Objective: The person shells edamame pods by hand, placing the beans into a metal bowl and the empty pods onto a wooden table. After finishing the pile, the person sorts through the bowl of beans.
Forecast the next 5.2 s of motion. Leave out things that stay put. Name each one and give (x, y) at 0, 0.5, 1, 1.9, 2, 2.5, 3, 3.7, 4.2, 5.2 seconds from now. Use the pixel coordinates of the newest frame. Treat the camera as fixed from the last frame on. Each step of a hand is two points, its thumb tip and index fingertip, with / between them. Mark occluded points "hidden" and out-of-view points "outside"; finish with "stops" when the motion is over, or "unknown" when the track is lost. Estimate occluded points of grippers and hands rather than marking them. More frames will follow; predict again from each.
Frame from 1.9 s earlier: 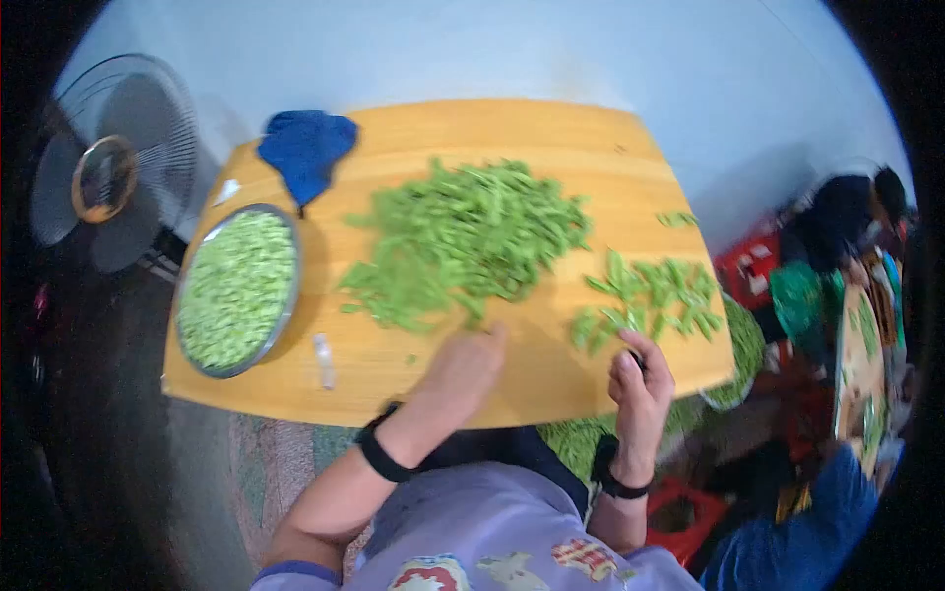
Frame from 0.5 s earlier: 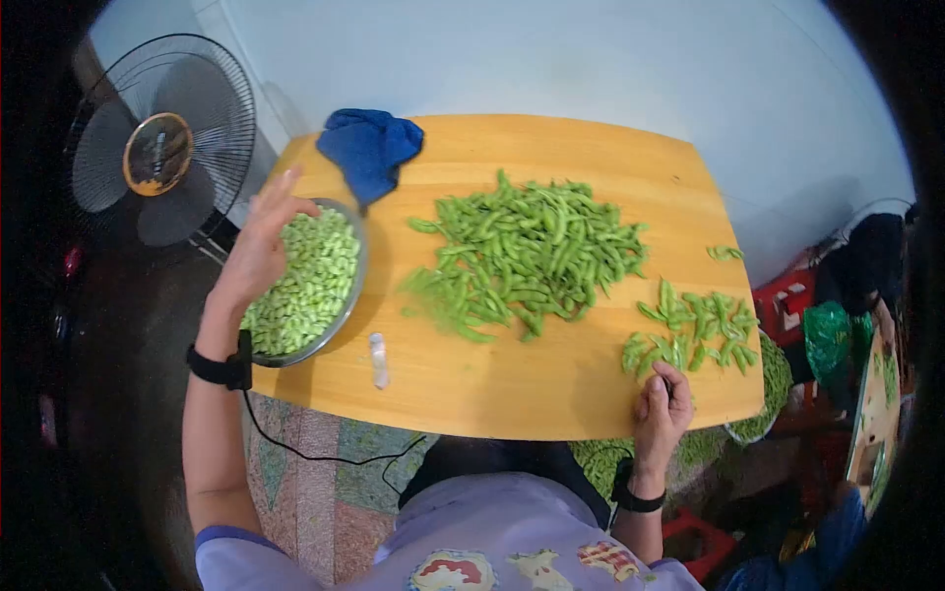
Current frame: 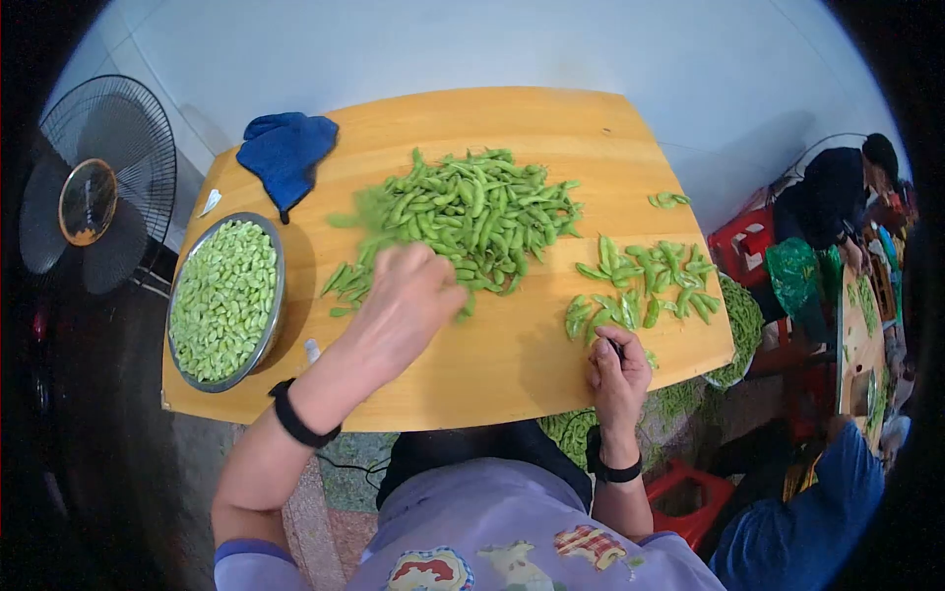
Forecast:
small black pod-slitting blade: (616, 349) (583, 349) (589, 375) (586, 391) (582, 390) (593, 389) (583, 353) (556, 369) (544, 353) (567, 340)
green edamame pod: hidden (543, 344) (560, 361) (558, 381) (555, 382) (568, 396) (549, 342) (522, 352) (515, 342) (540, 324)
left hand: (442, 319)/(450, 310) (525, 336)/(527, 325) (550, 340)/(553, 335) (555, 357)/(557, 359) (555, 359)/(558, 360) (568, 371)/(564, 369) (546, 339)/(548, 333) (507, 363)/(511, 340) (497, 365)/(499, 354) (524, 348)/(523, 328)
right hand: (603, 343)/(602, 331) (570, 351)/(577, 320) (570, 383)/(564, 370) (566, 403)/(562, 387) (561, 403)/(557, 388) (578, 405)/(566, 404) (562, 357)/(559, 358) (527, 372)/(529, 369) (521, 350)/(521, 350) (548, 334)/(541, 339)

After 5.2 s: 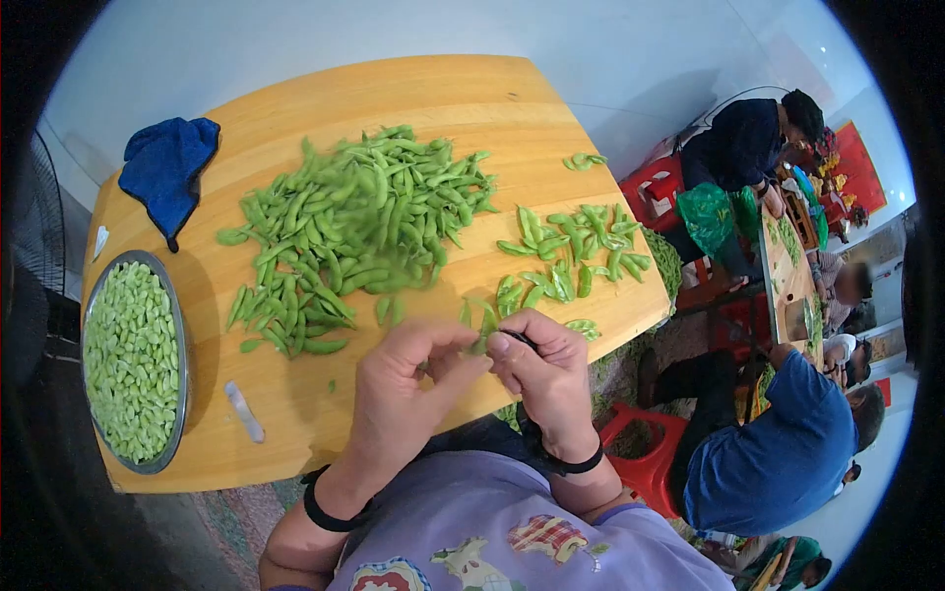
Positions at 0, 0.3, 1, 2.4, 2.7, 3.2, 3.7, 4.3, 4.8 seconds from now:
small black pod-slitting blade: (518, 340) (521, 341) (527, 345) (544, 333) (585, 309) (569, 312) (568, 334) (571, 354) (569, 362)
green edamame pod: (484, 328) (496, 319) (490, 320) (513, 341) hidden hidden hidden hidden hidden
green edamame pod: (396, 310) (396, 310) (396, 310) (396, 310) (415, 317) (451, 329) (491, 342) (533, 354) (534, 364)
left hand: (471, 358)/(466, 337) (487, 362)/(490, 342) (478, 341)/(468, 335) (462, 390)/(460, 386) (399, 313)/(379, 305) (422, 311)/(405, 307) (511, 305)/(499, 302) (530, 337)/(528, 338) (540, 347)/(535, 344)
right hand: (496, 339)/(488, 343) (514, 329)/(507, 345) (502, 343)/(500, 349) (528, 337)/(520, 317) (573, 303)/(586, 269) (556, 319)/(565, 275) (545, 350)/(554, 294) (558, 364)/(546, 345) (546, 375)/(539, 362)

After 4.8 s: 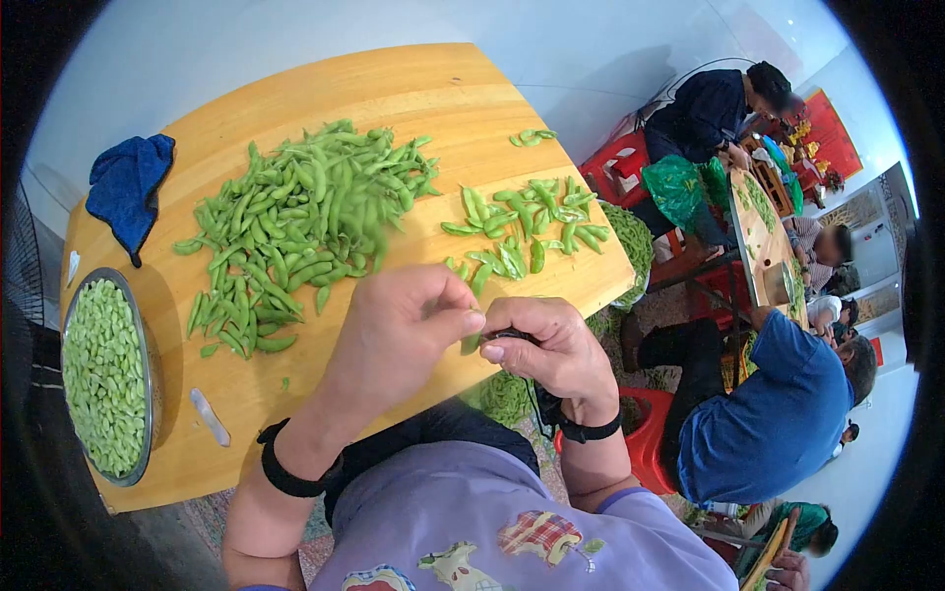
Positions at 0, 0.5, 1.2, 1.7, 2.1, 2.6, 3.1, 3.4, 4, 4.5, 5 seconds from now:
small black pod-slitting blade: (509, 337) (508, 340) (470, 366) (476, 355) (524, 299) (479, 318) (487, 326) (488, 333) (487, 346) (492, 348) (488, 336)
green edamame pod: (471, 341) (471, 347) (439, 338) (437, 326) (420, 331) stops
green edamame pod: hidden hidden hidden hidden hidden (412, 301) (448, 323) (448, 333) (447, 348) (457, 313) (448, 331)
handful of shelled edamame beans: hidden hidden (422, 359) hidden hidden hidden hidden hidden hidden (406, 320) (413, 340)
left hand: (473, 322)/(467, 319) (476, 318)/(468, 329) (433, 320)/(442, 318) (430, 327)/(441, 329) (335, 277)/(330, 271) (409, 273)/(404, 269) (450, 296)/(442, 288) (448, 305)/(449, 304) (451, 319)/(455, 315) (459, 326)/(448, 328) (439, 333)/(441, 331)
right hand: (485, 352)/(478, 339) (482, 359)/(481, 360) (448, 360)/(456, 350) (454, 351)/(464, 345) (502, 299)/(507, 275) (451, 329)/(439, 311) (464, 341)/(458, 327) (463, 351)/(460, 336) (461, 363)/(458, 348) (464, 357)/(463, 347) (466, 349)/(462, 351)

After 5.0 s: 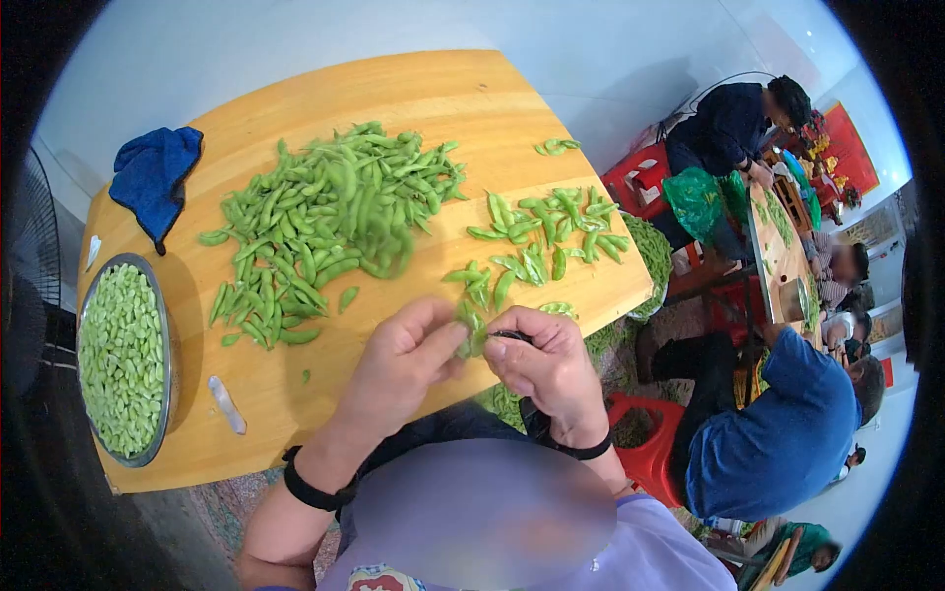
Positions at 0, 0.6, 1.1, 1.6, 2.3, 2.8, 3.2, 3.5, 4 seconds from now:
small black pod-slitting blade: (511, 337) (510, 369) (500, 343) (523, 296) (480, 307) (496, 311) (501, 320) (495, 328) (502, 339)
green edamame pod: (472, 331) (474, 351) (462, 323) hidden hidden hidden hidden hidden hidden
green edamame pod: hidden hidden hidden hidden (435, 289) (457, 314) (461, 323) (455, 332) hidden
handful of shelled edamame beans: (438, 337) (443, 357) (420, 355) hidden hidden hidden hidden hidden hidden
left hand: (464, 332)/(465, 330) (465, 365)/(472, 340) (451, 361)/(447, 350) (374, 280)/(366, 270) (432, 272)/(435, 268) (460, 296)/(463, 290) (460, 305)/(466, 298) (461, 310)/(462, 308) (471, 315)/(462, 324)
right hand: (489, 349)/(485, 350) (486, 377)/(486, 368) (474, 349)/(471, 343) (517, 296)/(512, 289) (462, 318)/(452, 304) (471, 324)/(468, 316) (473, 335)/(471, 325) (469, 340)/(467, 328) (471, 343)/(474, 336)

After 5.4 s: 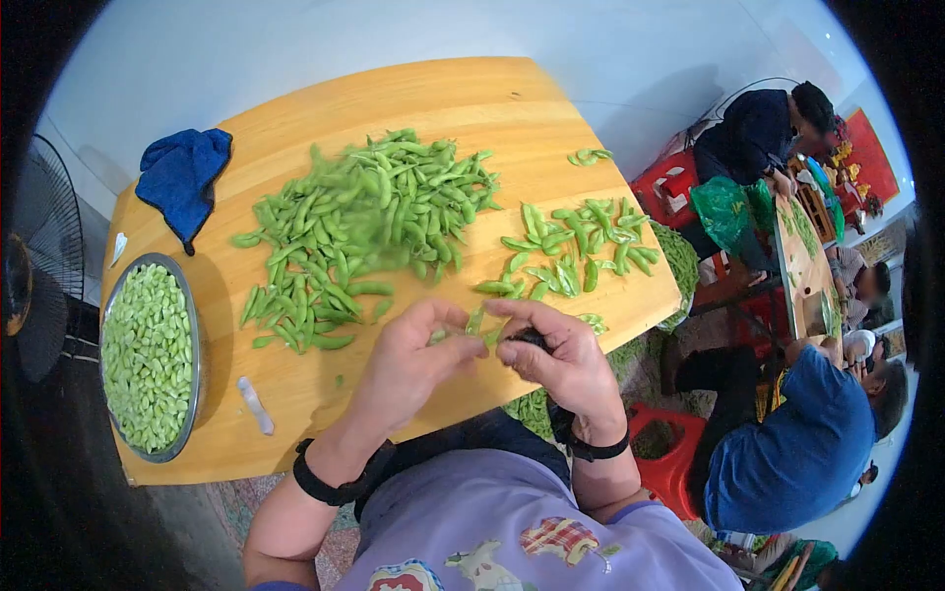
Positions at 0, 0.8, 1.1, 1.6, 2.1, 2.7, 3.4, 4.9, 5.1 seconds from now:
small black pod-slitting blade: (527, 340) (500, 365) (488, 375) (550, 298) (531, 326) (516, 351) (518, 368) (510, 327) (503, 327)
green edamame pod: (475, 321) (476, 349) hidden hidden hidden hidden hidden hidden hidden
green edamame pod: hidden hidden hidden hidden (450, 297) (475, 342) (483, 354) (462, 311) (463, 306)
handful of shelled edamame beans: (439, 337) (439, 359) hidden hidden hidden hidden hidden (427, 327) (425, 339)
left hand: (470, 338)/(467, 320) (462, 365)/(465, 365) (451, 367)/(462, 367) (383, 286)/(380, 270) (434, 280)/(446, 277) (472, 316)/(483, 310) (478, 338)/(492, 335) (471, 325)/(466, 315) (463, 329)/(459, 317)
right hand: (499, 355)/(496, 301) (483, 373)/(487, 354) (472, 378)/(476, 363) (528, 299)/(539, 272) (513, 328)/(501, 309) (498, 371)/(484, 352) (495, 382)/(490, 371) (495, 330)/(488, 332) (484, 330)/(474, 322)

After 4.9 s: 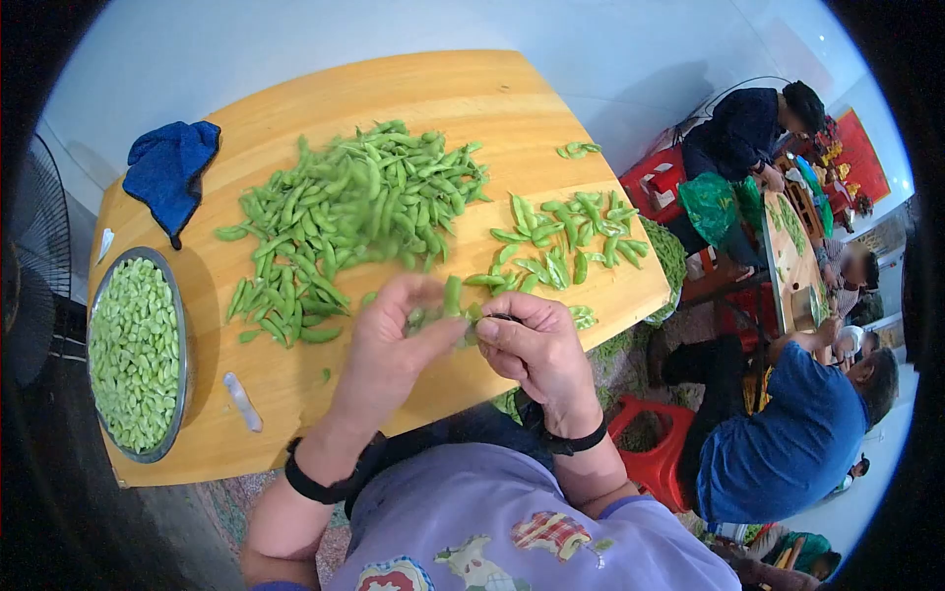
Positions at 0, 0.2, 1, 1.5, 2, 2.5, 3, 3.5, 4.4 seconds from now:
small black pod-slitting blade: (502, 318) (495, 318) (511, 314) (517, 323) (510, 328) (498, 360) (488, 374) (483, 374) (503, 351)
green edamame pod: (453, 301) (454, 296) (481, 341) (475, 342) (464, 322) (459, 356) (450, 388) (455, 400) (461, 346)
handful of shelled edamame beans: (418, 318) (416, 331) (438, 366) (426, 353) (416, 349) (407, 346) (405, 343) (409, 354) (417, 371)
left hand: (463, 315)/(458, 306) (455, 320)/(450, 308) (468, 358)/(462, 350) (467, 352)/(464, 354) (442, 346)/(440, 344) (446, 343)/(443, 345) (450, 356)/(444, 368) (454, 351)/(439, 352) (460, 376)/(451, 375)
right hand: (487, 320)/(480, 323) (476, 321)/(465, 313) (497, 320)/(484, 324) (494, 338)/(480, 323) (494, 343)/(475, 304) (472, 377)/(470, 355) (476, 399)/(459, 387) (466, 397)/(453, 386) (478, 361)/(470, 358)

